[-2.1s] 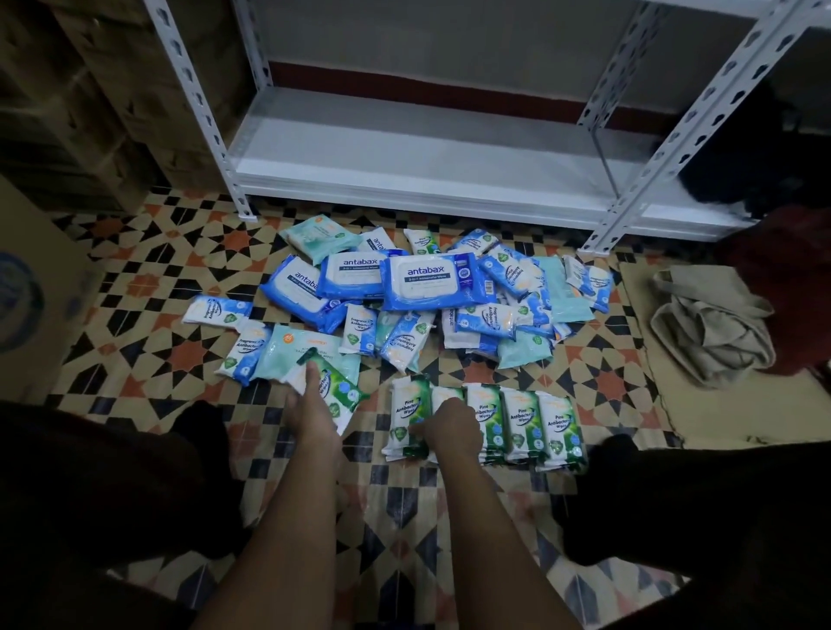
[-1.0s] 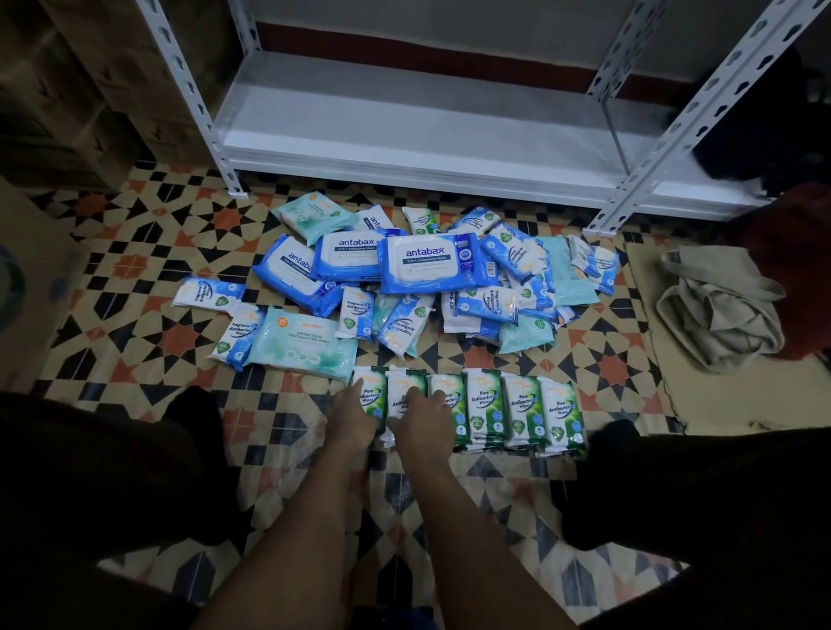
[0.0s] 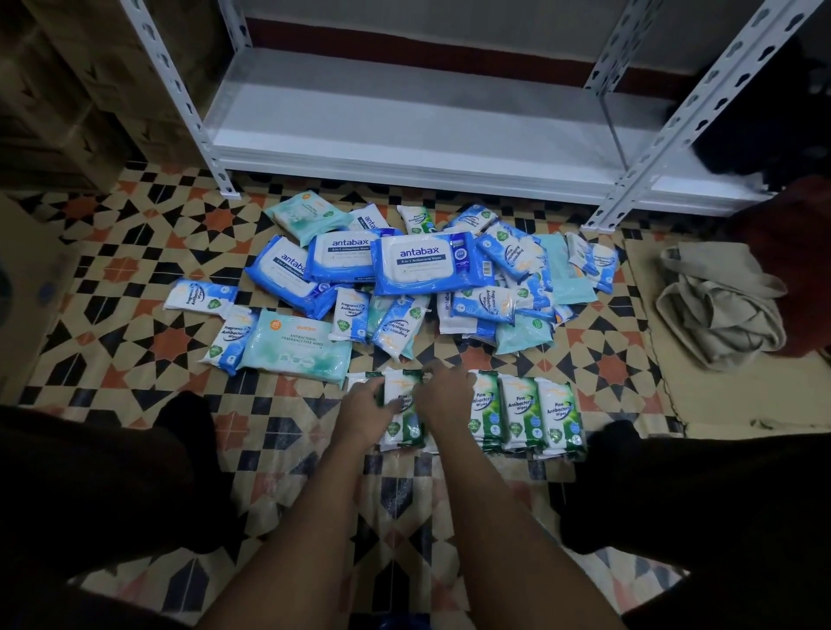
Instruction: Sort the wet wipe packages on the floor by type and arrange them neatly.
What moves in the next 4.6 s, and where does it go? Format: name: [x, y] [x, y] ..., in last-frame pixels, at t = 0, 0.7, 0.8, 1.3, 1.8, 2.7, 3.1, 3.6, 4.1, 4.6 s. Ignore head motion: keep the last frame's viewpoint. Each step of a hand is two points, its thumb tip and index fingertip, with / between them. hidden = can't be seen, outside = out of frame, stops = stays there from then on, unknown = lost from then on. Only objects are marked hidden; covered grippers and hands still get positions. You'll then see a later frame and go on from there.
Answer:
green pine wipes pack: [364, 392] [359, 415] stops
large blue Antabax wipes pack: [425, 262] [430, 260] [428, 260] [362, 282] [322, 305] stops
green pine wipes pack: [415, 220] [415, 220] [415, 220] [415, 220] [415, 220] [422, 215] [422, 211] [407, 194] [402, 173] [375, 161]
left hand: [400, 402]/[390, 384] [399, 297]/[381, 269] [399, 291]/[374, 251] [339, 274]/[325, 270] [335, 300]/[313, 284] [421, 238]/[426, 229] [409, 219]/[413, 219] [397, 183]/[400, 183] [390, 162]/[392, 162] [355, 155]/[358, 157]
right hand: [424, 387]/[426, 371] [493, 253]/[492, 249] [481, 242]/[488, 239] [401, 294]/[415, 281] [405, 293]/[399, 288] [488, 239]/[481, 232] [480, 217]/[474, 208] [432, 234]/[427, 232] [436, 232]/[430, 232] [457, 191]/[450, 195]

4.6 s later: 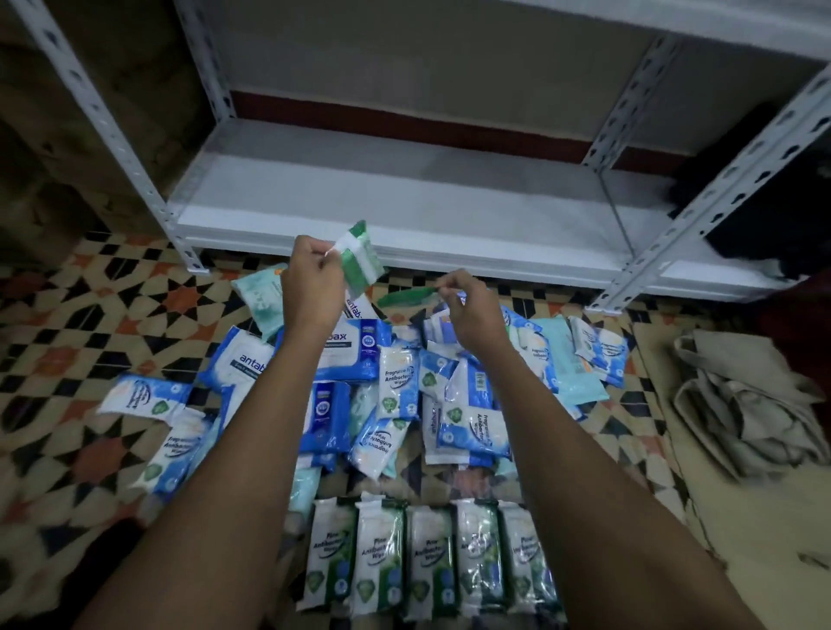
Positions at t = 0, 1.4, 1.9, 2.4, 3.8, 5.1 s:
green pine wipes pack: [353, 258] [318, 551] [302, 539] [289, 513] [330, 551] [326, 558]
green pine wipes pack: [410, 297] [458, 527] [442, 508] [437, 509] [378, 558] [377, 555]
left hand: [329, 253]/[333, 255] [311, 530]/[339, 535] [292, 521]/[323, 522] [288, 504]/[282, 507] [309, 545]/[315, 562] [338, 535]/[319, 515]
right hand: [449, 288]/[441, 291] [486, 509]/[418, 519] [407, 546]/[425, 529] [445, 523]/[453, 519] [344, 554]/[357, 523] [384, 558]/[385, 484]

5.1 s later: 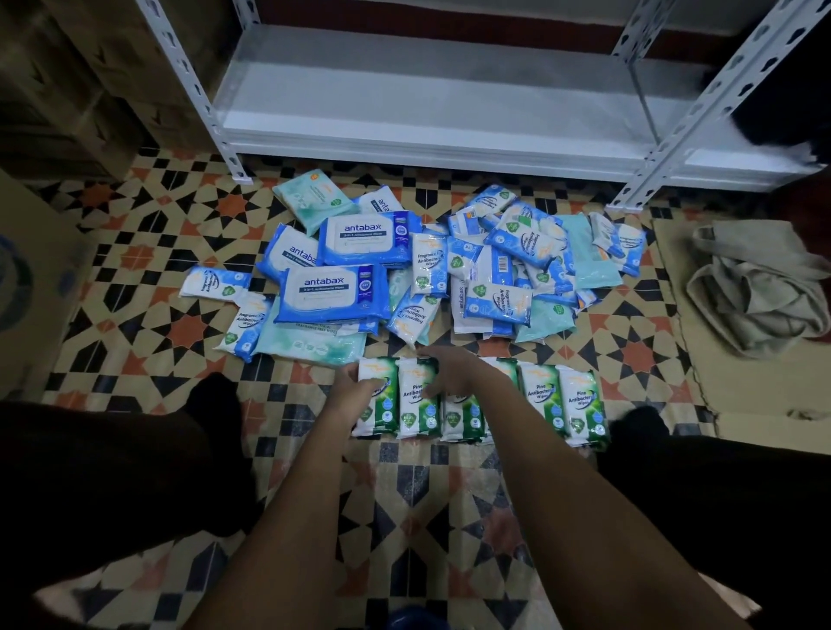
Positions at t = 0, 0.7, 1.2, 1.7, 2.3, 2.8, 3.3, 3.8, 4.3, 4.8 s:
small blue and white wipes pack: [497, 303] [497, 303] [497, 303] [490, 297] [592, 309] [596, 331] stops
small blue and white wipes pack: [430, 265] [430, 265] [430, 265] [435, 266] [429, 269] [368, 216] [354, 231] [353, 238] stops
small blue and white wipes pack: [526, 236] [526, 236] [526, 236] [526, 236] [526, 236] [526, 236] [514, 244] [447, 234] [435, 262] [424, 268]
green pine wipes pack: hidden hidden hidden hidden hidden hidden [539, 196] [539, 196] [535, 212] [534, 216]
left hand: [384, 381]/[367, 372] [326, 345]/[315, 349] [348, 321]/[335, 315] [445, 314]/[438, 267] [423, 310]/[435, 279] [393, 245]/[377, 214] [385, 257]/[376, 237] [414, 250]/[418, 237] [434, 287]/[423, 243] [446, 304]/[416, 255]
right hand: [422, 396]/[420, 348] [397, 362]/[391, 350] [449, 322]/[439, 318] [494, 307]/[500, 276] [583, 312]/[601, 323] [545, 284]/[579, 262] [523, 266]/[534, 240] [446, 260]/[463, 240] [516, 267]/[518, 251] [531, 254]/[528, 257]

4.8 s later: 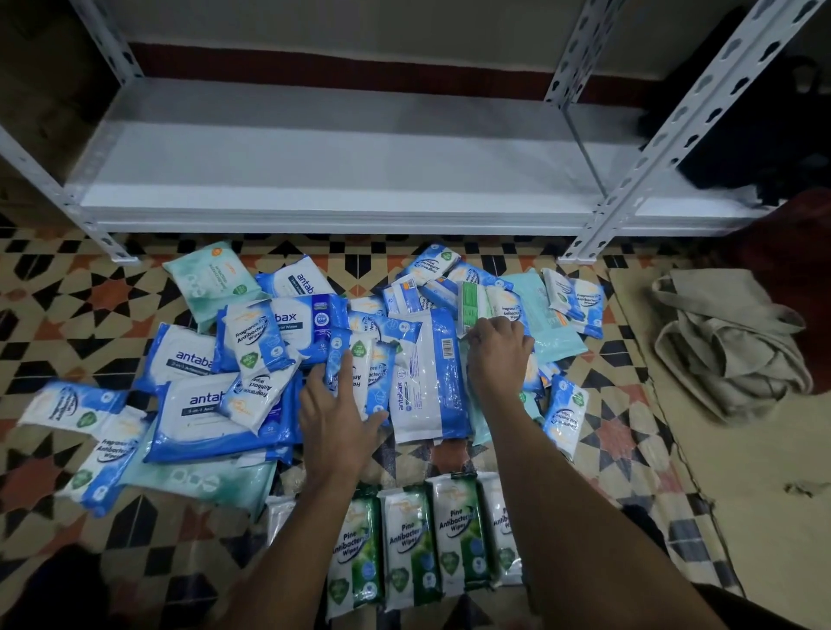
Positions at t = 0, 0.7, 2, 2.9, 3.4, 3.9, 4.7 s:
small blue and white wipes pack: [565, 417] [565, 417] [565, 417] [596, 365] [601, 405] [583, 392] [583, 392]
small blue and white wipes pack: [351, 368] [367, 324] stops
green pine wipes pack: [475, 308] [480, 304] [392, 415] [410, 403] [396, 376] [389, 350] [376, 351]
mint green wipes pack: hidden hidden [481, 370] [565, 358] [561, 391] [574, 387] [574, 387]
small blue and white wipes pack: [510, 309] [510, 309] [510, 309] [535, 315] stops
left hand: [383, 408]/[340, 351] [391, 350]/[361, 307] [396, 418]/[373, 404] [408, 414]/[391, 394] [397, 382]/[377, 366] [392, 365]/[377, 349] [381, 367]/[366, 351]
right hand: [481, 333]/[478, 335] [478, 331]/[477, 328] [460, 397]/[498, 357] [581, 385]/[609, 377] [541, 360]/[555, 342] [455, 311]/[447, 308] [434, 302]/[437, 294]

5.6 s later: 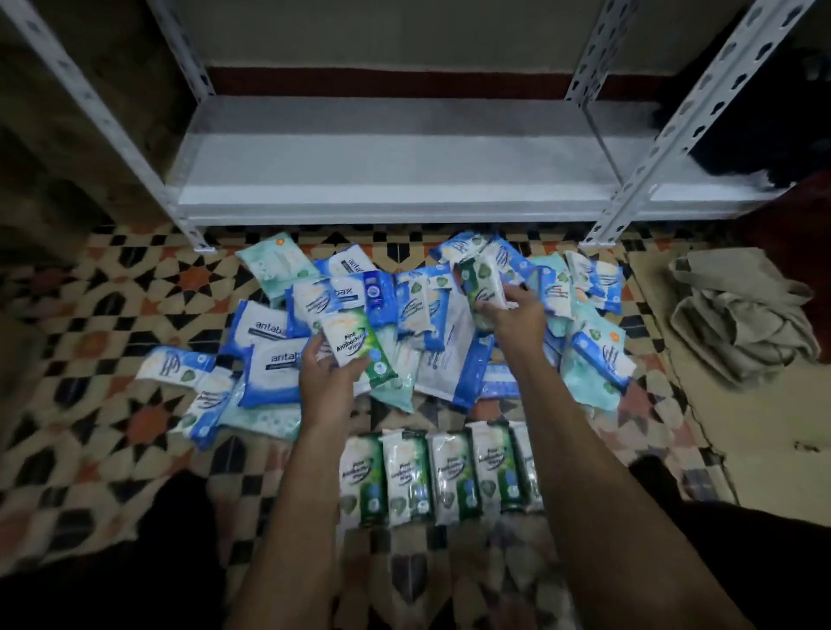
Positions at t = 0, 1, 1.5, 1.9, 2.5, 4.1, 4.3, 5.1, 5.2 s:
large blue Antabax wipes pack: [286, 370] [286, 370] [286, 370] [286, 370] [294, 370] [193, 379] stops
green pine wipes pack: [356, 348] [308, 486] [297, 494] [288, 479] hidden hidden hidden hidden hidden
green pine wipes pack: [482, 288] [359, 451] [320, 483] [309, 490] [302, 494] [302, 493] [302, 493] [321, 479] [324, 480]
left hand: [369, 353]/[330, 330] [291, 505]/[299, 476] [274, 471]/[276, 462] [308, 504]/[288, 508] [293, 504]/[291, 507] [306, 492]/[298, 475] [306, 494]/[298, 474] [322, 476]/[314, 457] [323, 478]/[312, 457]
right hand: [479, 301]/[491, 292] [371, 438]/[385, 427] [338, 451]/[335, 424] [368, 447]/[356, 423] [308, 353]/[355, 361] [319, 394]/[345, 383] [324, 385]/[327, 381] [353, 351]/[348, 341] [356, 352]/[352, 350]

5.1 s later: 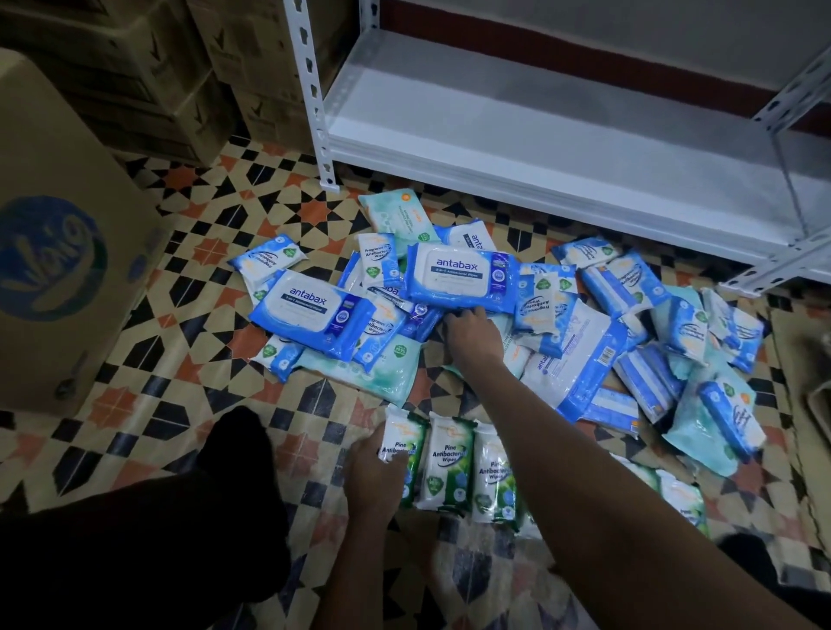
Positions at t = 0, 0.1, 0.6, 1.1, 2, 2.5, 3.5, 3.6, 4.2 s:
green pine wipes pack: hidden hidden hidden [464, 326] [479, 405] [445, 406] [405, 454] stops
left hand: [407, 449]/[396, 427] [406, 451]/[392, 425] [410, 450]/[390, 422] [393, 399]/[379, 380] [477, 405]/[458, 390] [430, 392]/[419, 376] [401, 453]/[398, 419] [402, 451]/[396, 416] [403, 386]/[390, 364]
right hand: [460, 333]/[455, 320] [462, 334]/[455, 330] [459, 328]/[456, 329] [472, 303]/[471, 306] [513, 373]/[501, 371] [450, 459]/[479, 421] [460, 478]/[452, 458] [468, 472]/[460, 461] [493, 374]/[500, 350]

